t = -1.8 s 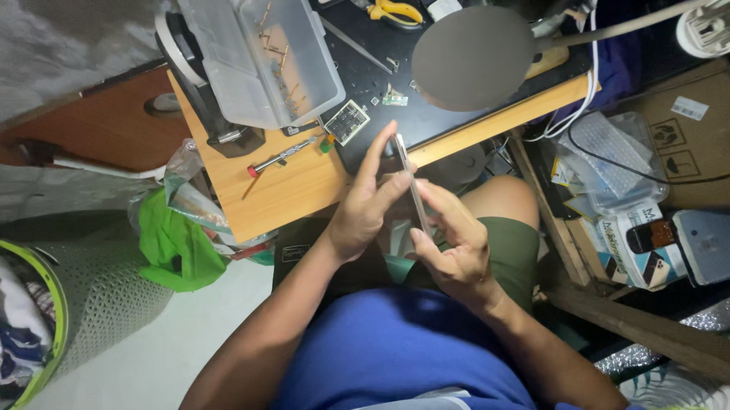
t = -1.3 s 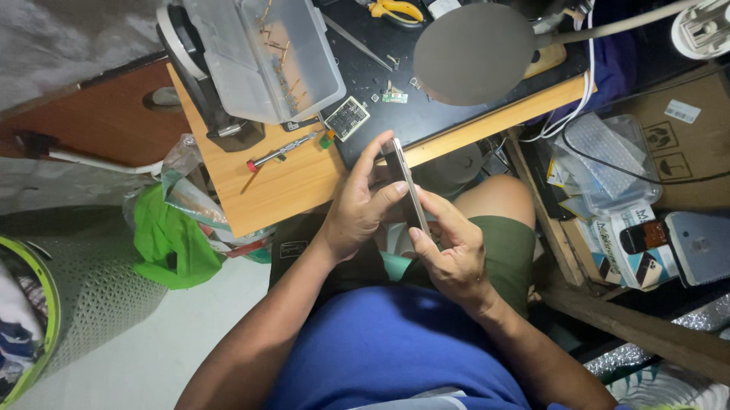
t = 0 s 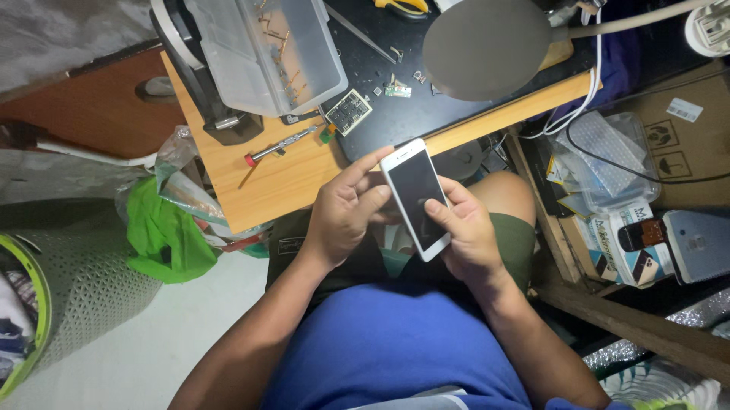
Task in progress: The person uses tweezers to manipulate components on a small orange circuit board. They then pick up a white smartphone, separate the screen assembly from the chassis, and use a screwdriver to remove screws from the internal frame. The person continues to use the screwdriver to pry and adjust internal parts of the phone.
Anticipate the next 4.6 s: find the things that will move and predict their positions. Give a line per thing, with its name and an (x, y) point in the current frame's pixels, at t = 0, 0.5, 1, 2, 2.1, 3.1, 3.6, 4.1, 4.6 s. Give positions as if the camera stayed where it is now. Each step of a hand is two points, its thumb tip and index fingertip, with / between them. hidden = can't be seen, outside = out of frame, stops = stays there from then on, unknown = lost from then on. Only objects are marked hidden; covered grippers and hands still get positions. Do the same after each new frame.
white smartphone (screen assembly with battery): (420, 199) (419, 202) (429, 203) (443, 210) (444, 209) (443, 187) (447, 195) (452, 206) (446, 202)
left hand: (385, 188)/(391, 153) (382, 176)/(399, 161) (391, 187)/(405, 176) (403, 197)/(426, 176) (406, 197)/(429, 180) (396, 192)/(405, 163) (400, 194)/(410, 180) (414, 228)/(428, 213) (408, 228)/(427, 219)
right hand: (430, 203)/(419, 179) (429, 207)/(416, 181) (440, 208)/(434, 178) (458, 206)/(443, 185) (457, 207)/(446, 184) (468, 165)/(469, 156) (486, 160)/(469, 171) (483, 161)/(474, 171) (470, 153)/(463, 162)

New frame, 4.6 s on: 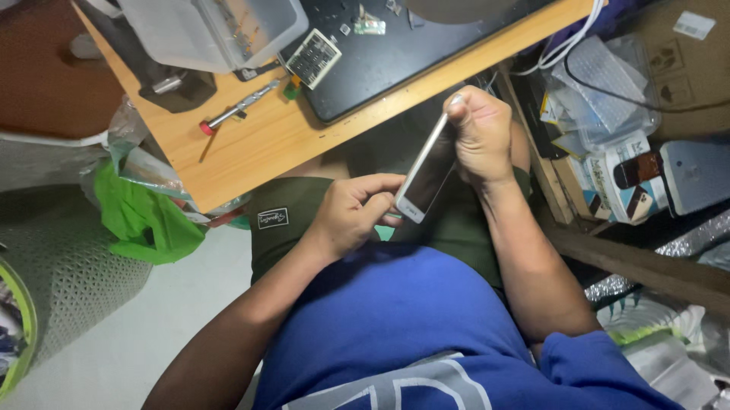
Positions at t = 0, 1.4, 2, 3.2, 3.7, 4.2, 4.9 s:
white smartphone (screen assembly with battery): (431, 166) (430, 208) (433, 223) (443, 167) (449, 153) (450, 151) (416, 134)
left hand: (392, 198)/(412, 187) (404, 249)/(412, 235) (402, 235)/(406, 231) (403, 184)/(411, 166) (404, 192)/(415, 178) (400, 183)/(412, 172) (392, 171)/(396, 119)
right hand: (454, 110)/(448, 121) (443, 155)/(440, 166) (442, 166)/(431, 183) (490, 117)/(465, 133) (493, 98)/(471, 120) (484, 86)/(465, 113) (407, 118)/(442, 68)

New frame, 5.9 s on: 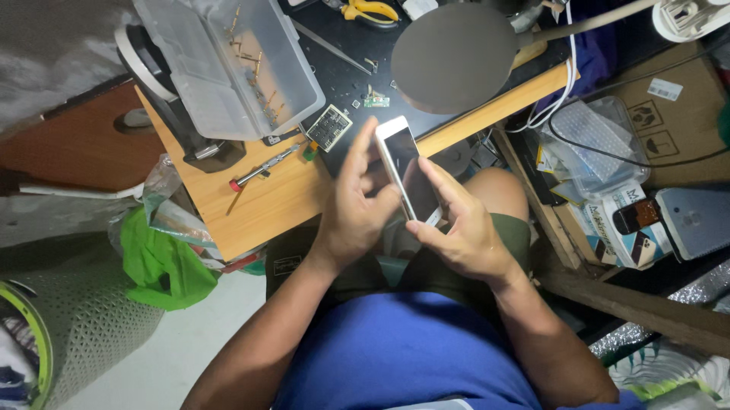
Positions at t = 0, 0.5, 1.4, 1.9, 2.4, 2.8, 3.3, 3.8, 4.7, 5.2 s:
white smartphone (screen assembly with battery): (408, 173) (404, 177) (404, 185) (402, 187) (416, 169) (429, 162) (437, 160) (443, 157) (421, 164) (432, 177)
phone back cover: hidden hidden hidden (373, 198) (386, 187) (382, 185) (372, 181) (346, 190) (199, 221) hidden
left hand: (396, 187)/(374, 123) (364, 156)/(369, 132) (356, 157)/(365, 143) (348, 153)/(360, 144) (356, 157)/(359, 132) (354, 163)/(353, 131) (337, 165)/(338, 136) (302, 175)/(301, 143) (163, 226)/(164, 214) (187, 178)/(181, 182)
right hand: (410, 226)/(422, 159) (404, 230)/(425, 161) (409, 235)/(420, 171) (410, 239)/(417, 174) (452, 200)/(412, 170) (451, 179)/(424, 160) (461, 172)/(431, 149) (466, 173)/(437, 147) (441, 177)/(417, 146) (464, 181)/(433, 164)

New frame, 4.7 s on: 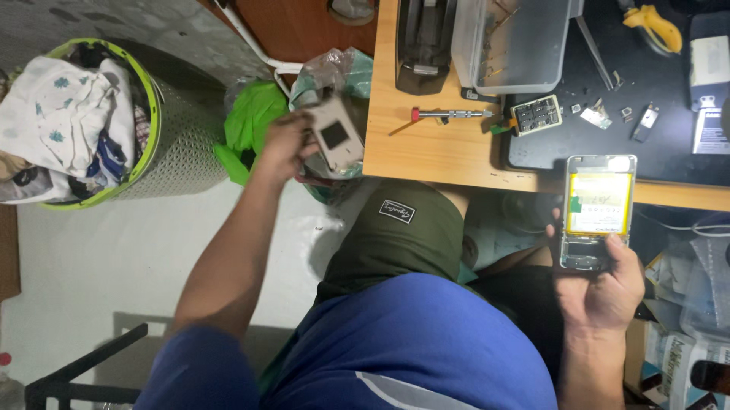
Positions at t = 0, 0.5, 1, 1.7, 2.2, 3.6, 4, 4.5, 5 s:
white smartphone (screen assembly with battery): (598, 213) (597, 230) (587, 230) (563, 216) (551, 203) (553, 202) (548, 196) (589, 172) (584, 177)
silver screwdriver with red cap: (451, 114) (451, 114) (451, 114) (451, 114) (451, 114) (439, 138) (594, 200) (694, 233) (666, 220)
left hand: (308, 118)/(312, 109) (335, 91)/(326, 91) (307, 118)/(310, 110) (541, 226)/(537, 210) (561, 207)/(575, 190) (524, 201)/(547, 177) (563, 196)/(586, 174) (594, 126)/(628, 144) (603, 122)/(637, 120)
right hand: (617, 236)/(600, 195) (635, 254)/(601, 220) (689, 265)/(585, 215) (632, 221)/(604, 205) (619, 206)/(621, 202) (473, 141)/(463, 133) (592, 195)/(641, 190) (694, 231)/outside (668, 219)/(709, 225)

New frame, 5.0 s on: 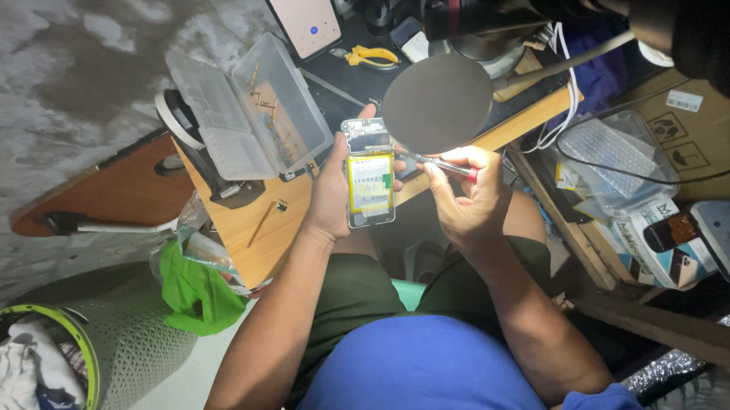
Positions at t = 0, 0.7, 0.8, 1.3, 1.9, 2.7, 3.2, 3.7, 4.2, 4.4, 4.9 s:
white smartphone (screen assembly with battery): (368, 172) (370, 176) (371, 177) (372, 176) (372, 175) (371, 173) (370, 175) (368, 175) (359, 195) (359, 201) (357, 207)
silver screwdriver with red cap: (440, 164) (441, 158) (442, 158) (438, 157) (439, 161) (433, 159) (437, 163) (462, 159) (454, 158) (449, 165) (440, 171)
left hand: (338, 133)/(373, 108) (348, 138)/(376, 110) (346, 136)/(374, 110) (350, 136)/(379, 115) (350, 133)/(378, 112) (348, 132)/(382, 116) (346, 134)/(378, 113) (340, 134)/(385, 133) (356, 179)/(377, 153) (361, 185)/(375, 155) (356, 192)/(369, 163)
right hand: (432, 167)/(453, 156) (425, 157)/(444, 147) (427, 156)/(440, 150) (435, 156)/(440, 148) (435, 164)/(436, 149) (429, 164)/(433, 149) (426, 166)/(432, 146) (445, 158)/(451, 148) (455, 156)/(460, 149) (445, 163)/(452, 155) (437, 170)/(443, 162)

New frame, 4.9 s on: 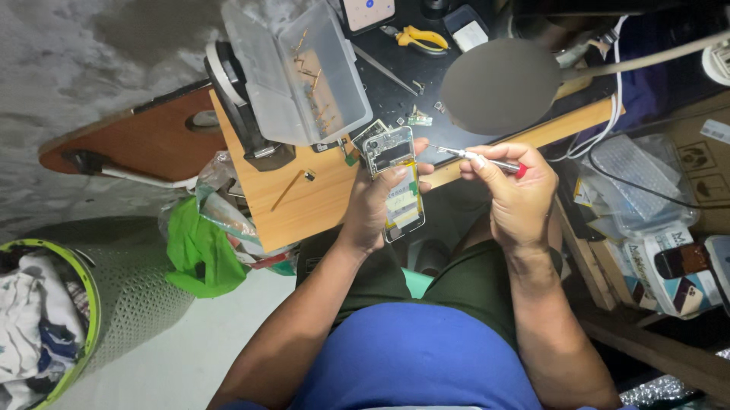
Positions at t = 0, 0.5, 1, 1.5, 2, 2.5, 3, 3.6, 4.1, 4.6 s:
white smartphone (screen assembly with battery): (396, 183) (389, 185) (386, 150) (396, 133) (403, 156) (405, 161) (407, 161) (409, 163) (409, 164) (414, 183)
silver screwdriver with red cap: (485, 159) (486, 160) (486, 157) (491, 155) (483, 160) (453, 162) (451, 160) (452, 157) (453, 166) (457, 180)
left hand: (400, 167)/(413, 142) (396, 169)/(406, 145) (399, 128)/(404, 114) (414, 107)/(420, 106) (373, 107)/(426, 121) (380, 111)/(430, 130) (381, 112)/(431, 132) (393, 115)/(436, 145) (393, 116)/(435, 149) (395, 142)/(437, 149)
right hand: (480, 158)/(487, 151) (482, 157)/(490, 152) (484, 156)/(493, 149) (489, 154)/(499, 147) (476, 158)/(485, 153) (454, 168)/(462, 162) (451, 168)/(458, 163) (450, 161)/(453, 149) (458, 166)/(460, 154) (460, 179)/(465, 166)

